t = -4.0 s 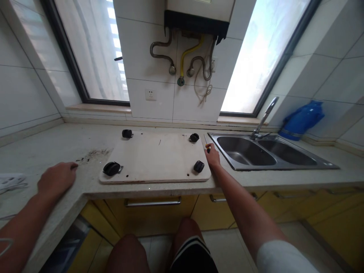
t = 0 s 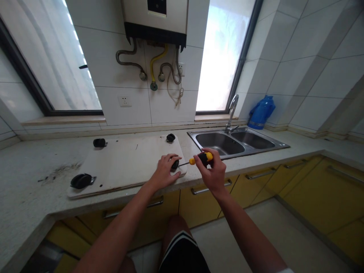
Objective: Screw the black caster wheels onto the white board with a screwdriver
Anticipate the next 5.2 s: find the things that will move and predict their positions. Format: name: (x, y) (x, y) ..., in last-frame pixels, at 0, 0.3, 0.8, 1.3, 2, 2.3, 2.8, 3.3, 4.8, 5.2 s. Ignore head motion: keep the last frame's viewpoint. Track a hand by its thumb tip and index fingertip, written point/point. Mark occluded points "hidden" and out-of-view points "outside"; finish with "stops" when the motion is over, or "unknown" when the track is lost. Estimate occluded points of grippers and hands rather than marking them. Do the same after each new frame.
yellow and black screwdriver: (196, 160) (194, 160) (190, 157) (186, 150) (184, 149) (182, 151) stops
right hand: (196, 157)/(201, 151) (192, 156)/(198, 151) (187, 153)/(192, 147) (183, 138)/(186, 139) (182, 154)/(183, 143) (179, 154)/(180, 142) (180, 156)/(185, 145) (176, 150)/(186, 142) (179, 153)/(183, 141) (171, 142)/(185, 143)

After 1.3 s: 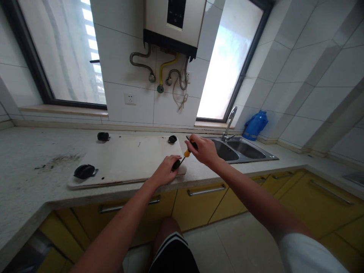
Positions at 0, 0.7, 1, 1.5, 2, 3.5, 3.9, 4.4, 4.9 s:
right hand: (187, 140)/(189, 141) (185, 155)/(187, 144) (182, 154)/(183, 143) (183, 156)/(188, 146) (180, 150)/(189, 144) (183, 153)/(187, 142) (176, 142)/(188, 144) (180, 145)/(189, 145) (178, 139)/(187, 144)

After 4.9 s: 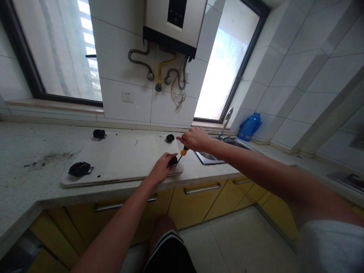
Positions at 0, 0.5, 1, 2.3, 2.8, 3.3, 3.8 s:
left hand: (172, 165)/(178, 154) (172, 165)/(178, 154) (172, 165)/(178, 155) (172, 165)/(177, 156) (177, 168)/(178, 152) (83, 131)/(84, 127) (37, 162)/(28, 166)
right hand: (177, 138)/(185, 143) (174, 147)/(186, 144) (183, 160)/(189, 152) (181, 152)/(185, 150) (182, 149)/(185, 148) (183, 147)/(184, 151) (183, 148)/(185, 151)

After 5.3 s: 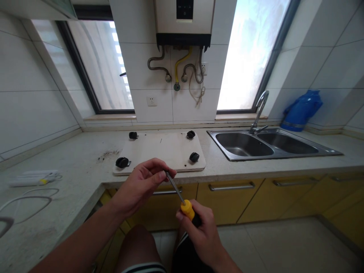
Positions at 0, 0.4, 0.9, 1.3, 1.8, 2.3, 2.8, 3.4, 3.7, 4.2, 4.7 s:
yellow and black screwdriver: (187, 208) (190, 212) (197, 212) (211, 225) (246, 173) (218, 147) (213, 144) (206, 139) (205, 140) stops
small metal screw: (167, 173) (171, 177) (178, 184) (196, 193) (221, 143) hidden hidden hidden hidden hidden hidden
left hand: (168, 173)/(166, 170) (172, 177)/(170, 175) (181, 181)/(180, 182) (199, 197)/(201, 192) (198, 163)/(197, 151) (195, 163)/(195, 153) (194, 163)/(195, 154) (195, 162)/(194, 154) stops
right hand: (176, 213)/(179, 220) (179, 217)/(182, 225) (191, 215)/(190, 219) (205, 232)/(201, 233) (246, 174)/(255, 175) (217, 141)/(222, 139) (210, 138)/(213, 136) (201, 133)/(206, 131) (201, 134)/(202, 129) (200, 132)/(201, 130) (198, 133)/(199, 130)

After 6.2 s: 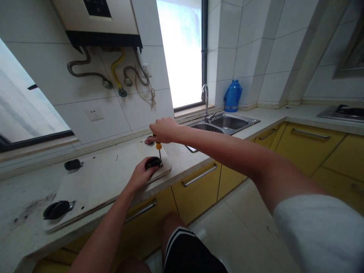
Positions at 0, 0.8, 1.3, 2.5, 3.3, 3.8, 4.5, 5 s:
right hand: (147, 141)/(153, 132) (153, 145)/(153, 134) (144, 143)/(152, 131) (140, 142)/(151, 135) (149, 141)/(154, 133) (148, 144)/(151, 134) (154, 144)/(152, 136) (154, 144)/(152, 133)

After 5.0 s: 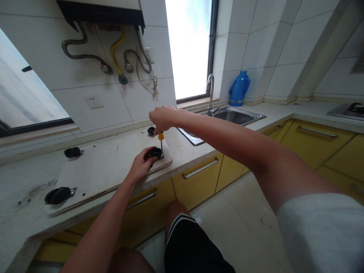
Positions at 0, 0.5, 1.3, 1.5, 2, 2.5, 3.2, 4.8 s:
yellow and black screwdriver: (161, 135) (160, 135) (159, 134) (158, 135) (157, 134) (158, 135) (156, 132) (164, 123)
right hand: (155, 136)/(154, 123) (156, 136)/(149, 123) (146, 131)/(152, 124) (158, 136)/(154, 128) (144, 131)/(152, 119) (151, 135)/(152, 122) (146, 121)/(141, 120) (160, 112)/(156, 112)

